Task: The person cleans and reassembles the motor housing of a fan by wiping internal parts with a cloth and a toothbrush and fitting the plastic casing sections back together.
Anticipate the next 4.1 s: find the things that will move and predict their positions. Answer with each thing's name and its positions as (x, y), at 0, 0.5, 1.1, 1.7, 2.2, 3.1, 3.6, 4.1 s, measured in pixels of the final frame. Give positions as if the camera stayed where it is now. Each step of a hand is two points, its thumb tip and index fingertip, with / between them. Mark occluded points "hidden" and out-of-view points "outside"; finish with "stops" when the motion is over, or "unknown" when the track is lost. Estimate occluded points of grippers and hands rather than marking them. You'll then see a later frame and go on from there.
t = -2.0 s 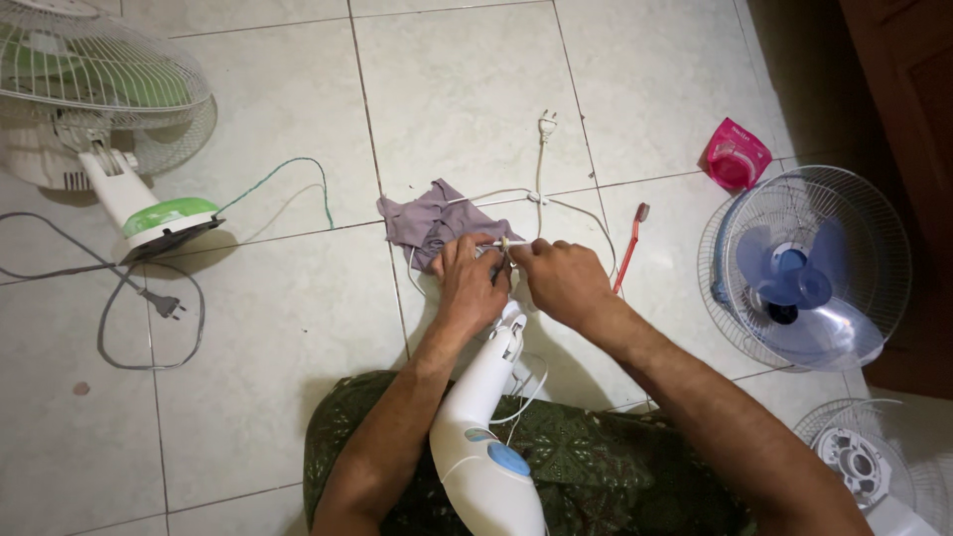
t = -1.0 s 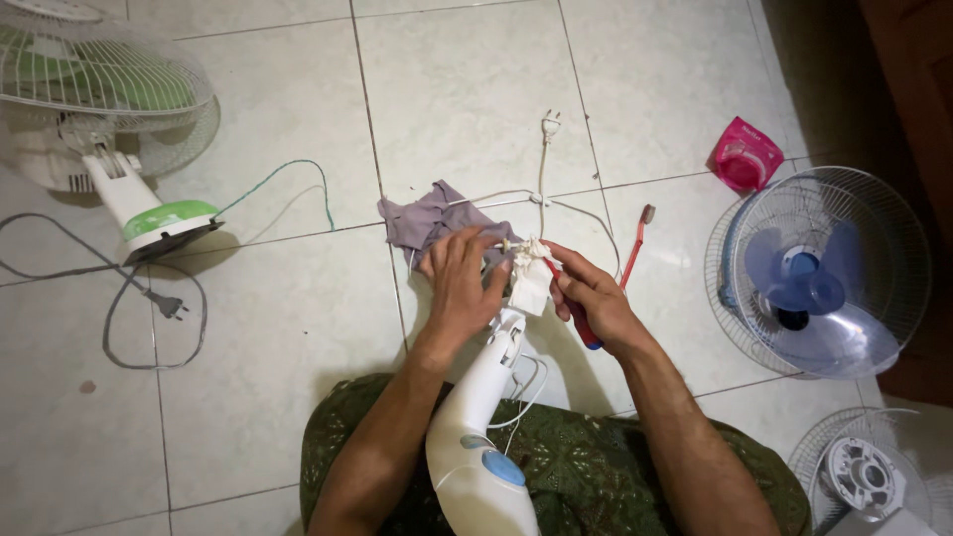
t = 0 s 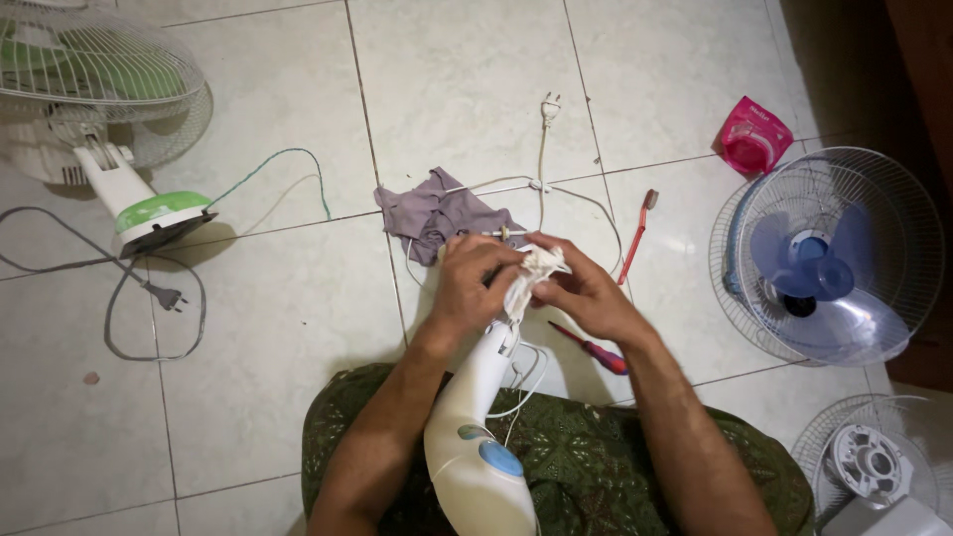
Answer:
crumpled white cloth: (532, 275) (597, 249) (609, 240) stops
small metal bushing: hidden hidden hidden (570, 350) (632, 477) (650, 497) (647, 491) (654, 496)
left hand: (514, 267)/(514, 258) (454, 242)/(448, 224) (458, 248)/(454, 230) (562, 373)/(554, 348) (633, 499)/(621, 485) (657, 524)/(649, 507) (652, 516)/(638, 498) (649, 516)/(643, 500)
right hand: (540, 290)/(532, 248) (600, 242)/(613, 223) (545, 275)/(533, 270) (574, 351)/(571, 337) (635, 472)/(638, 452) (657, 495)/(661, 466) (650, 489)/(661, 474) (656, 494)/(673, 483)

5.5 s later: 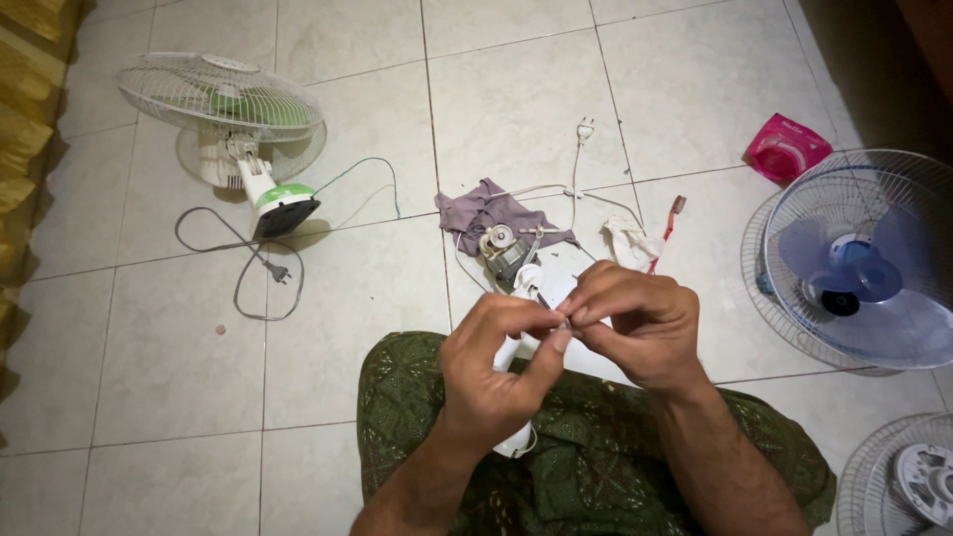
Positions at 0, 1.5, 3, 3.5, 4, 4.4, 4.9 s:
crumpled white cloth: (628, 241) (576, 197) (536, 208) (533, 213) (534, 214) (558, 202) (610, 230)
small metal bushing: (566, 323) (544, 225) (533, 227) (534, 224) (535, 222) (535, 220) (556, 224)
left hand: (566, 334)/(554, 320) (538, 233)/(540, 222) (528, 232)/(527, 220) (521, 225)/(521, 220) (523, 231)/(517, 228) (529, 232)/(525, 223) (547, 228)/(551, 219)
right hand: (577, 328)/(585, 321) (601, 207)/(601, 203) (555, 227)/(555, 222) (549, 233)/(552, 219) (541, 239)/(542, 227) (567, 226)/(573, 217) (642, 238)/(665, 240)

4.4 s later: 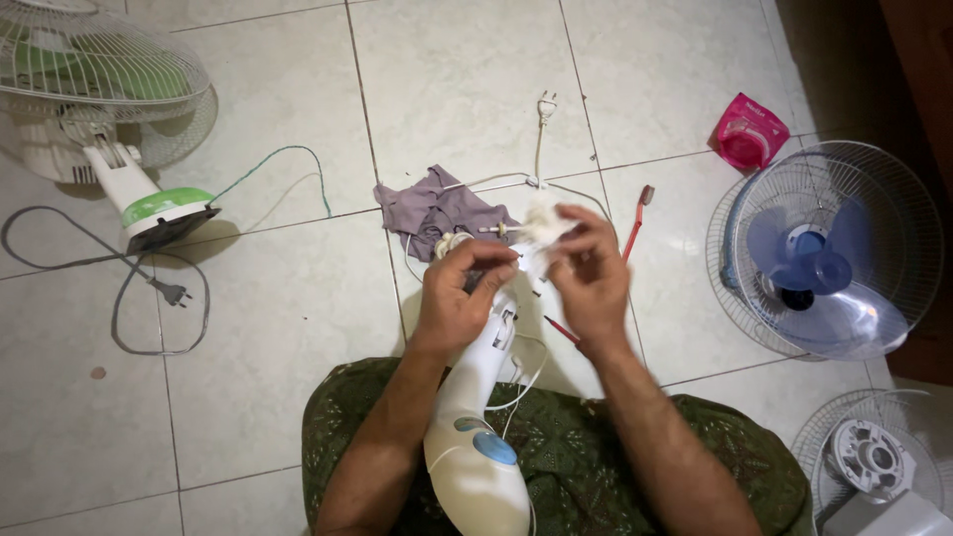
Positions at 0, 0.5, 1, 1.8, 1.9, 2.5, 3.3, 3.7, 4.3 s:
crumpled white cloth: (542, 231) (590, 246) (625, 258) hidden hidden hidden hidden hidden (567, 291)
red toothbrush: (636, 226) (635, 221) (652, 207) (504, 246) (504, 244) (504, 248) (505, 252) (505, 258) (524, 244)
small metal bushing: (518, 259) (535, 251) (518, 238) (483, 221) (488, 226) (488, 235) (485, 233) (480, 232) (463, 224)
left hand: (510, 273)/(506, 263) (525, 257)/(529, 244) (508, 246)/(516, 236) (475, 227)/(473, 218) (483, 232)/(478, 222) (495, 245)/(479, 225) (479, 238)/(474, 225) (481, 239)/(473, 229) (452, 229)/(452, 220)
right hand: (551, 258)/(560, 250) (611, 237)/(634, 238) (638, 238)/(639, 229) (520, 274)/(517, 240) (519, 272)/(515, 239) (523, 277)/(513, 244) (522, 280)/(514, 246) (522, 285)/(513, 252) (538, 272)/(535, 238)

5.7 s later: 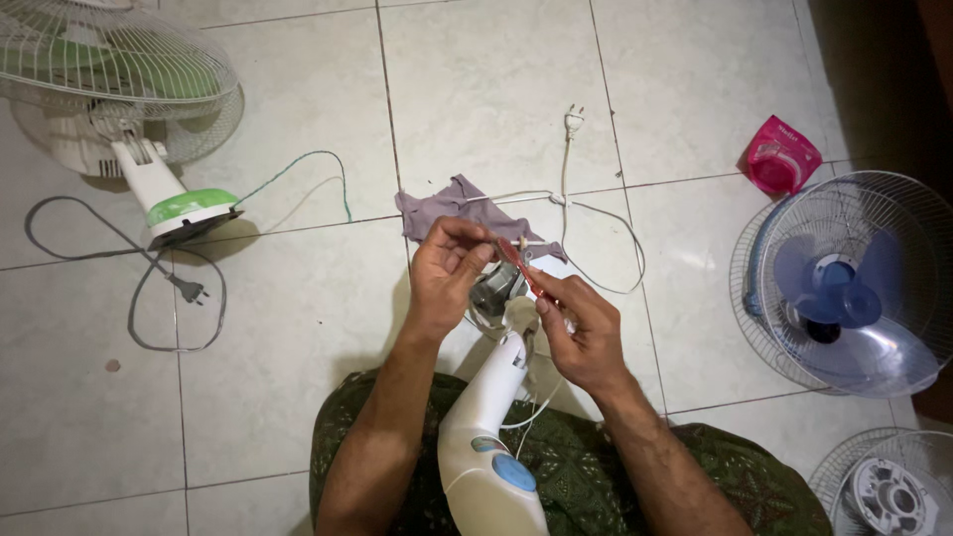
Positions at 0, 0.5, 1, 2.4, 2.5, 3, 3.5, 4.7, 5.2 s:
crumpled white cloth: hidden hidden (581, 320) (575, 321) (571, 322) hidden hidden (599, 318) (600, 313)
red toothbrush: (529, 278) (526, 278) (539, 276) (535, 279) (529, 283) (543, 276) (572, 269) (639, 251) (591, 265)
small metal bushing: (494, 244) (496, 250) (499, 251) (493, 249) (493, 251) (501, 255) (516, 273) (540, 286) (540, 293)
left hand: (489, 251)/(480, 238) (492, 252)/(482, 238) (490, 254)/(487, 243) (486, 257)/(479, 242) (487, 258)/(480, 239) (496, 266)/(496, 244) (516, 284)/(512, 266) (537, 295)/(533, 279) (535, 301)/(523, 281)
right hand: (540, 299)/(533, 268) (538, 300)/(531, 268) (550, 298)/(546, 267) (543, 303)/(540, 271) (537, 308)/(532, 276) (552, 303)/(548, 270) (569, 300)/(562, 273) (611, 267)/(604, 280) (564, 295)/(565, 285)

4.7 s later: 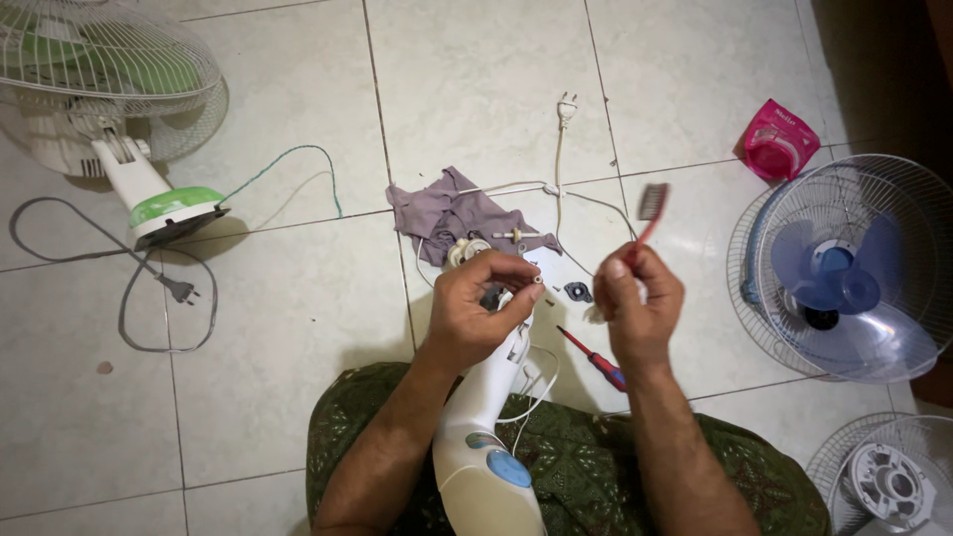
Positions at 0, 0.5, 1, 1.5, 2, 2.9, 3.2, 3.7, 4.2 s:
crumpled white cloth: (599, 311) (599, 307) (612, 287) (562, 306) hidden hidden (576, 392) hidden hidden
red toothbrush: (639, 243) (590, 258) (606, 233) (546, 250) (418, 280) (435, 269) (576, 275) (589, 305) (672, 244)
small metal bushing: (538, 280) (538, 287) (454, 285) (388, 283) (335, 282) (396, 264) (534, 290) (554, 265) (550, 250)
left hand: (535, 289)/(530, 273) (533, 295)/(520, 275) (441, 226)/(456, 240) (463, 295)/(468, 282) (316, 294)/(309, 280) (393, 274)/(390, 266) (518, 314)/(520, 294) (546, 279)/(544, 258) (549, 259)/(548, 246)
right hand: (611, 260)/(603, 273) (563, 288)/(564, 278) (583, 259)/(582, 257) (536, 275)/(537, 271) (434, 294)/(431, 280) (446, 291)/(446, 274) (561, 312)/(551, 290) (593, 332)/(589, 300) (662, 254)/(671, 237)

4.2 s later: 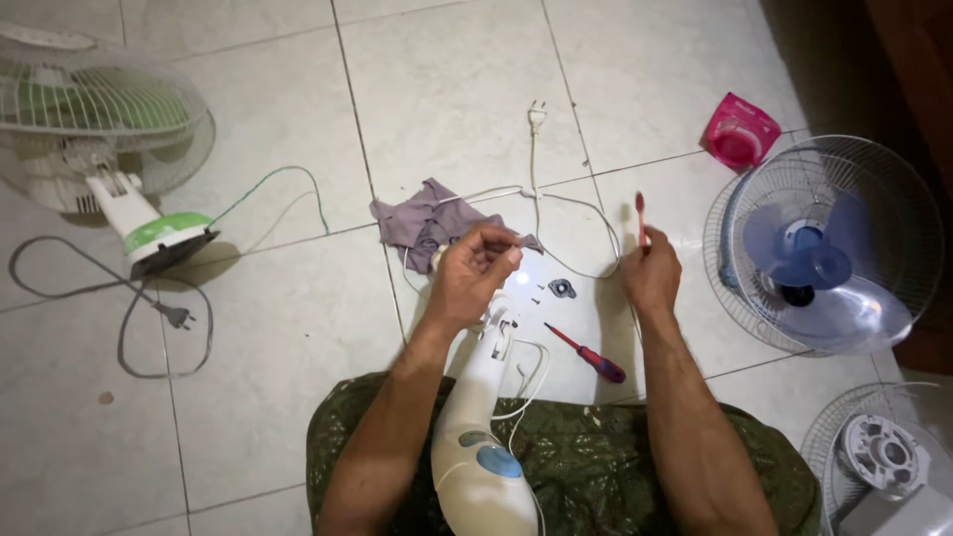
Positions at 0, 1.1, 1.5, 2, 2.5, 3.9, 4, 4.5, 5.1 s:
crumpled white cloth: hidden (540, 275) (599, 238) (548, 267) (637, 264) stops
red toothbrush: (642, 234) (630, 255) stops
small metal bushing: (518, 247) (521, 245) (522, 245) hidden hidden (525, 287) (526, 286) (528, 282) (542, 256)
left hand: (516, 256)/(515, 243) (528, 270)/(527, 260) (513, 256)/(517, 244) (529, 268)/(525, 258) (508, 254)/(510, 250) (520, 288)/(515, 276) (520, 288)/(518, 274) (521, 290)/(520, 276) (467, 242)/(469, 251)
right hand: (635, 245)/(642, 227) (542, 266)/(542, 249) (599, 228)/(602, 216) (553, 254)/(548, 243) (578, 276)/(575, 266) (536, 292)/(532, 282) (535, 290)/(533, 281) (538, 287)/(537, 275) (546, 264)/(547, 253)

